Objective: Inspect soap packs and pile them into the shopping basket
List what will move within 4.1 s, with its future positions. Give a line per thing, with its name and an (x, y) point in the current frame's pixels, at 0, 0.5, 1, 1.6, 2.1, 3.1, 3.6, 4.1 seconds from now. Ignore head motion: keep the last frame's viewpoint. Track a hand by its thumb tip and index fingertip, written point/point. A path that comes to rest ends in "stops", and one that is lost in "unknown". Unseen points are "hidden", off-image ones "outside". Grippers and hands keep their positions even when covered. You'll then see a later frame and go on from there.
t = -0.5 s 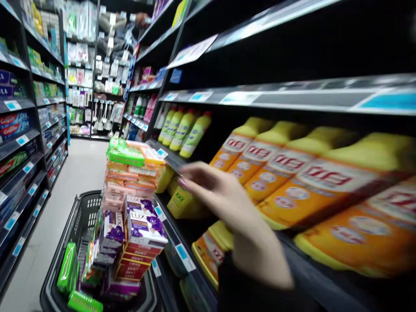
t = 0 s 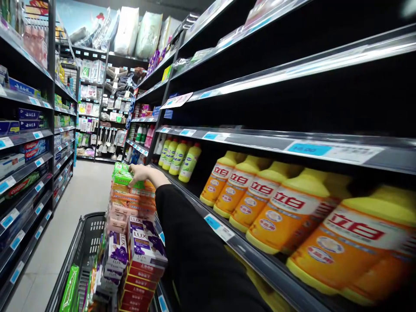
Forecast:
green soap pack: (125, 177) (110, 252) outside outside outside outside outside outside
right hand: (126, 180)/(128, 173) (107, 264)/(103, 233) outside outside outside outside outside unknown

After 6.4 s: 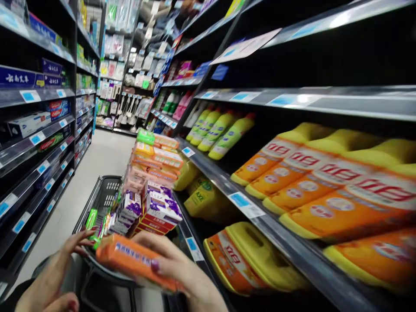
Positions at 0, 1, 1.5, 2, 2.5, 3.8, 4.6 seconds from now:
orange soap pack: (136, 262) (115, 302) (119, 302) outside outside (110, 232) (103, 246)
right hand: (151, 262)/(134, 246) (141, 290)/(124, 279) (148, 285)/(127, 269) unknown

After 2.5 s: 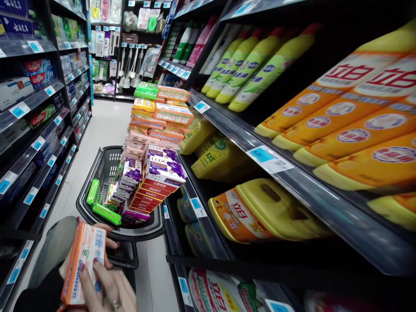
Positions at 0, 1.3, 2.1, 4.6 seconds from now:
orange soap pack: (84, 264) (112, 202) (109, 214) (108, 203)
orange soap pack: (173, 94) (173, 94) (173, 94) (112, 229)
left hand: (83, 216)/(110, 230) (68, 240)/(62, 223) (69, 230)/(63, 212) (98, 241)/(102, 222)
right hand: (85, 287)/(83, 265) (120, 202)/(118, 196) (115, 210)/(112, 208) (132, 246)/(114, 225)

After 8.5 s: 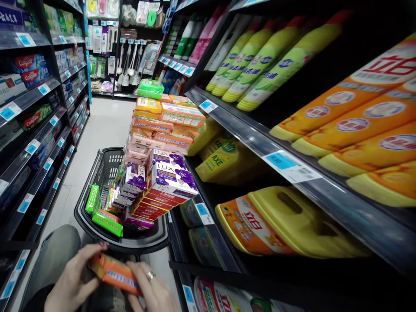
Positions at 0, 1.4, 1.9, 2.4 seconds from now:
orange soap pack: (117, 274) (107, 213) stops
green soap pack: (150, 88) (150, 88) (141, 125) (126, 186)
right hand: (139, 275)/(127, 252) (188, 119)/(187, 113) unknown

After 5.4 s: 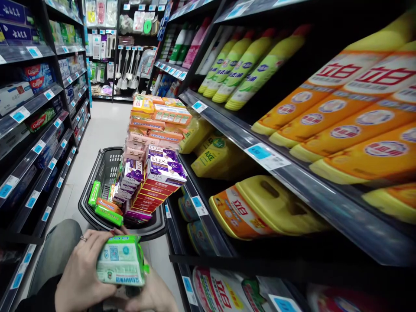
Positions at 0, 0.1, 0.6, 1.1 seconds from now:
green soap pack: (122, 261) (118, 258) (115, 253) (118, 259)
left hand: (105, 274)/(115, 238) (100, 269)/(113, 235) (102, 258)/(99, 228) (98, 278)/(103, 228)
right hand: outside/(123, 233) outside/(131, 228) (134, 255)/(126, 242) (136, 298)/(136, 238)

